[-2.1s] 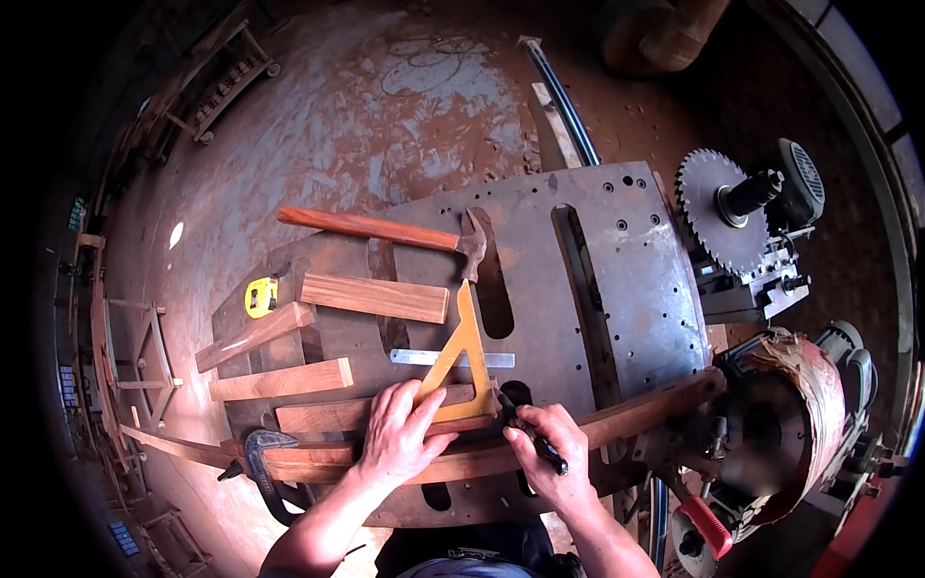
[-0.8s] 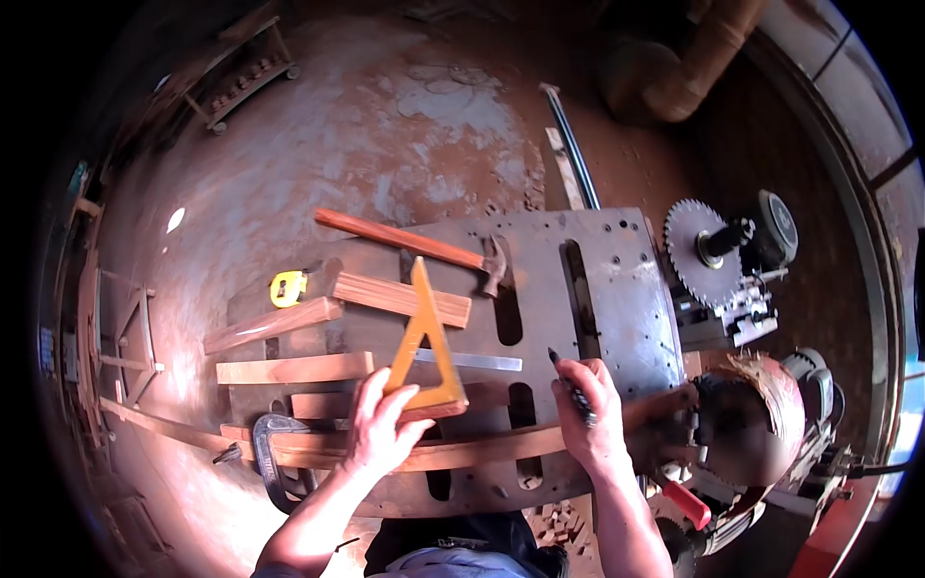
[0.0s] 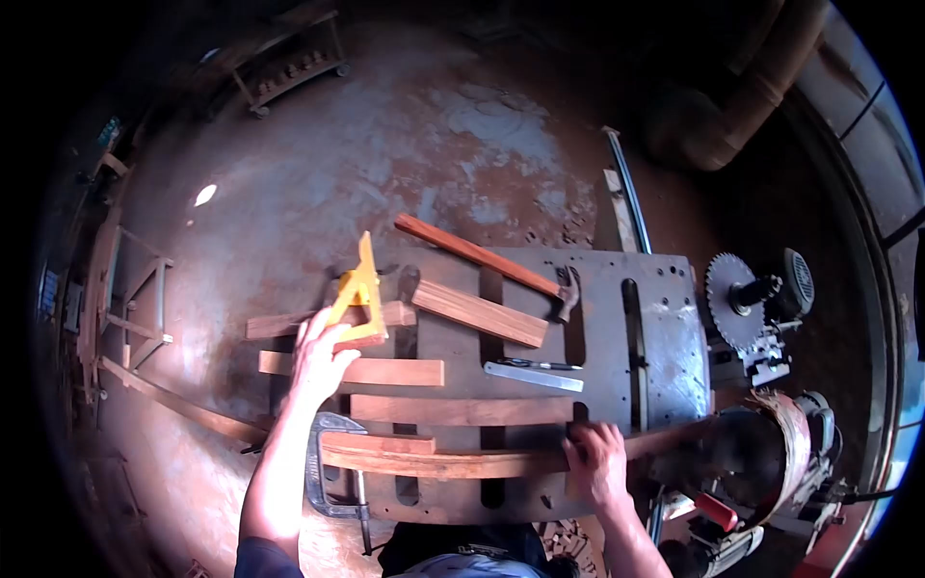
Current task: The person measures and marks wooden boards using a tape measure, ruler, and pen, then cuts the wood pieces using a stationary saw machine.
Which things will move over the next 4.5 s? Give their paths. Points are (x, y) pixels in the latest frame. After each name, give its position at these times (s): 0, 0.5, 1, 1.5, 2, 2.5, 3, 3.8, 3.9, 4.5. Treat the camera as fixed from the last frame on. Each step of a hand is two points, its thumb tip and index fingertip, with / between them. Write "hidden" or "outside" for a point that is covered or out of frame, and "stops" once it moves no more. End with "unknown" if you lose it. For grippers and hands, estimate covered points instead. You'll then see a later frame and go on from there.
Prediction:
yellow triangle square: (361, 296) (371, 296) (390, 296) stops
slightly curved brown wooden board: (462, 412) (462, 412) (479, 414) (480, 424) (636, 458) (673, 474) (670, 470) (680, 459) stops
slotted metal sliding saw table: (520, 361) (520, 361) (520, 361) (520, 361) (534, 388) (541, 394) (533, 401) (538, 403) (539, 399) (539, 383)
left hand: (351, 356)/(344, 326) (351, 347)/(344, 315) (456, 444)/(463, 417) (446, 447)/(456, 417) (626, 478)/(634, 448) (625, 486)/(621, 466) (624, 477)/(620, 463) (632, 462)/(634, 448) (633, 461)/(637, 447) (637, 459)/(642, 444)
right hand: (569, 445)/(575, 435) (544, 469)/(564, 444) (544, 468)/(569, 458) (546, 492)/(568, 481) (609, 554)/(625, 535) (676, 510)/(688, 499) (673, 465)/(680, 457) (683, 447)/(691, 443) (685, 445)/(692, 441) (694, 442)/(698, 441)

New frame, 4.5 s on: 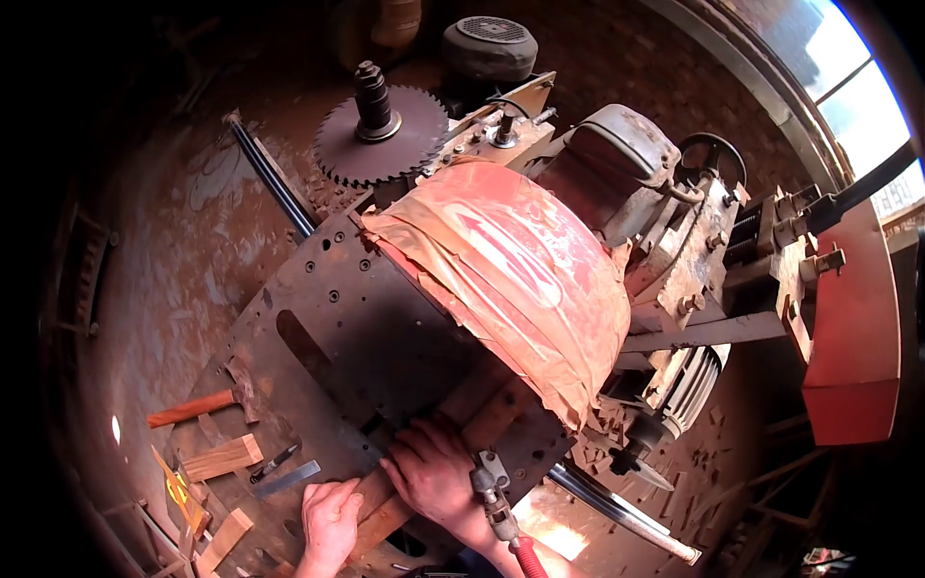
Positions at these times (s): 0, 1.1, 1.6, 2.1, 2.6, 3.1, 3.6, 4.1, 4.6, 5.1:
slightly curved brown wooden board: (431, 441) (429, 433) (427, 430) (423, 424) (384, 470) (372, 469) stops
left hand: (360, 499)/(354, 482) (355, 494)/(350, 476) (353, 491)/(349, 475) (351, 488)/(346, 474) outside outside/(227, 576) outside/(228, 572) stops
right hand: (387, 459)/(396, 449) (381, 450)/(391, 439) (380, 450)/(389, 437) (374, 446)/(388, 444) (371, 452)/(386, 446) outside outside outside outside outside

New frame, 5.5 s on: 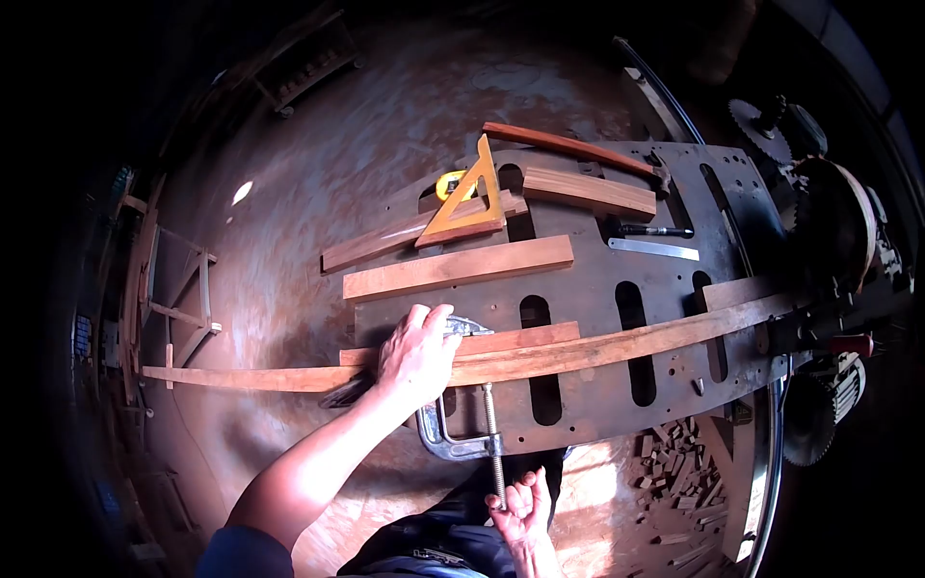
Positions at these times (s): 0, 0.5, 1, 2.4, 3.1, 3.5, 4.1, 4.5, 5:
black metal C-clamp: (429, 412) (419, 410) (434, 412) (746, 220) (737, 223) (737, 227) (579, 363) (590, 363) (587, 364)
thin reddish wooden block: (465, 344) (465, 344) (465, 344) (600, 327) (618, 323) (615, 324) (625, 315) stops
left hand: (455, 338)/(444, 309) (451, 337)/(443, 308) (452, 354)/(439, 311) (591, 332)/(590, 312) (605, 330)/(609, 309) (608, 329)/(607, 312) (605, 267)/(596, 283) (635, 311)/(609, 291) (628, 306)/(609, 293)
right hand: (544, 470)/(534, 479) (502, 493)/(524, 459) (497, 506)/(499, 494) (772, 266)/(757, 278) (767, 269)/(752, 275) (764, 280)/(751, 283) (636, 408)/(629, 419) (636, 396)/(626, 416) (619, 501)/(635, 465)

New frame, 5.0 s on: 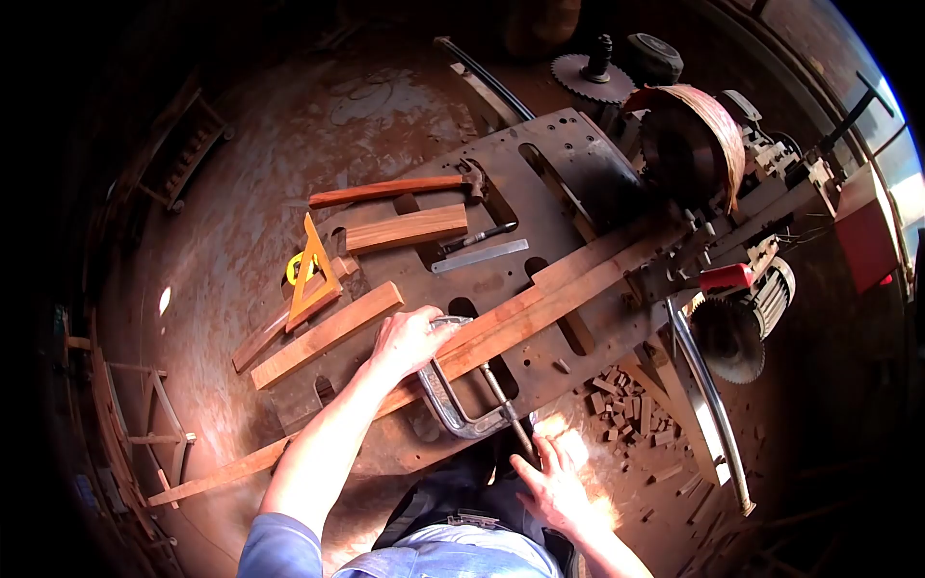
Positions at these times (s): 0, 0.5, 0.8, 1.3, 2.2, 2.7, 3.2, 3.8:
slightly curved brown wooden board: (598, 253) (598, 253) (598, 253) (598, 253) (598, 253) (614, 238) stops
black metal C-clamp: (438, 387) (437, 386) (440, 386) (443, 385) (414, 396) (412, 407) stops
thin reddish wooden block: (465, 334) (481, 347) stops
red-handled toggle clamp: (721, 277) (721, 277) (721, 277) (721, 277) (721, 277) (738, 268) (678, 316) (712, 285)
left hand: (453, 328)/(439, 320) (455, 328)/(441, 319) (457, 329)/(441, 321) (456, 328)/(440, 323) (477, 327)/(458, 295) (627, 279)/(618, 230) stops
right hand: (520, 490)/(516, 458) (515, 471)/(527, 460) (556, 441)/(541, 447) (507, 468)/(538, 465) (573, 451)/(560, 434) (756, 283)/(761, 254) (678, 336)/(688, 321) (710, 274)/(715, 255)

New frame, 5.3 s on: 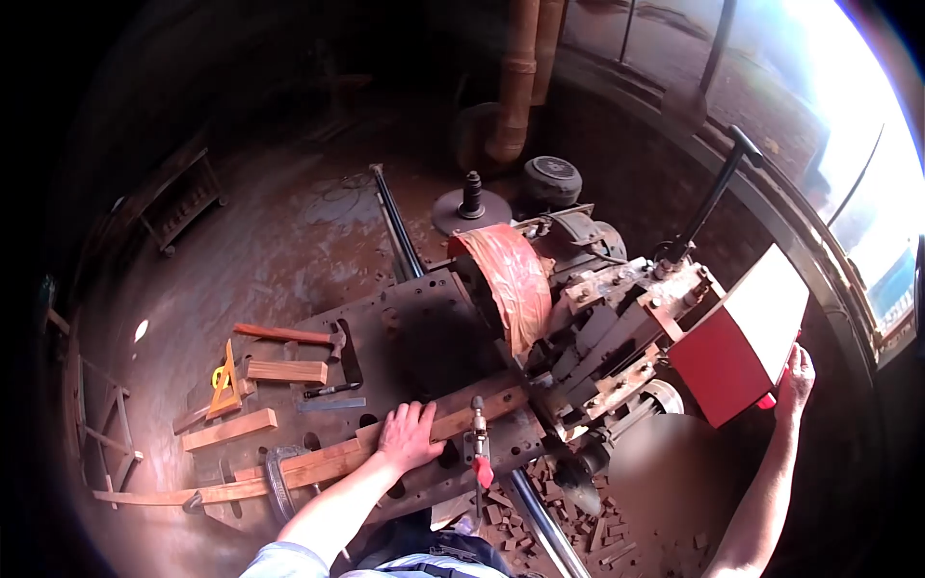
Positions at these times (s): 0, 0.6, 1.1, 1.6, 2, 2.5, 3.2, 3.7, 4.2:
slightly curved brown wooden board: (438, 409) (440, 408) (440, 408) (437, 406) (435, 395) (426, 377) (423, 371) (421, 367) (415, 357)
slotted metal sliding saw table: (376, 390) (376, 390) (376, 390) (376, 405) (371, 398) (368, 384) (367, 380) (365, 376) (362, 367)
left hand: (441, 443)/(430, 403) (437, 442)/(427, 403) (438, 443)/(431, 403) (436, 430)/(430, 401) (430, 418)/(425, 389) (421, 399)/(417, 373) (419, 395)/(415, 367) (416, 390)/(413, 363) (410, 375)/(406, 354)
right hand: (795, 346)/(786, 344) (818, 333)/(810, 333) (415, 537)/(425, 510) (418, 404)/(438, 394) (416, 392)/(435, 381) (410, 371)/(425, 364) (408, 365)/(421, 361) (405, 359)/(418, 357) (400, 348)/(411, 344)

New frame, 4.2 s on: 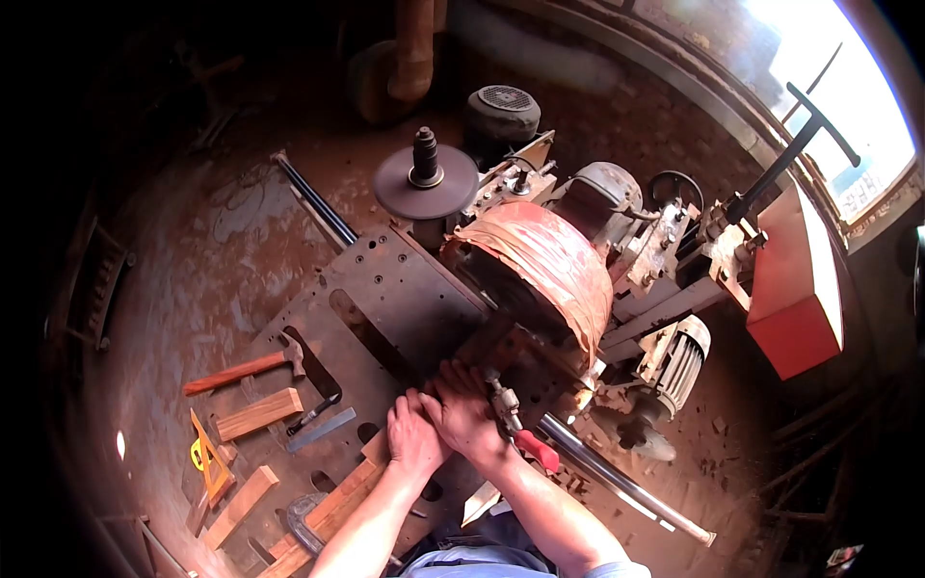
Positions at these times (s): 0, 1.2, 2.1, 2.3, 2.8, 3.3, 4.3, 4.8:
slightly curved brown wooden board: (438, 390) (355, 291) (305, 228) (297, 234) (215, 208) (159, 280) (249, 426) (306, 488)
slotted metal sliding saw table: (358, 403) (293, 312) (257, 252) (250, 237) (253, 246) (236, 273) (312, 403) (311, 440)
left hand: (446, 418)/(430, 396) (359, 320)/(348, 296) (302, 254)/(297, 232) (289, 237)/(296, 229) (222, 219)/(215, 198) (167, 293)/(157, 271) (242, 433)/(241, 418) (320, 524)/(283, 508)
right hand: (426, 397)/(434, 383) (335, 298)/(351, 292) (288, 234)/(303, 228) (277, 224)/(288, 215) (265, 268)/(276, 244) (263, 280)/(278, 256) (374, 424)/(390, 393) (400, 494)/(379, 464)

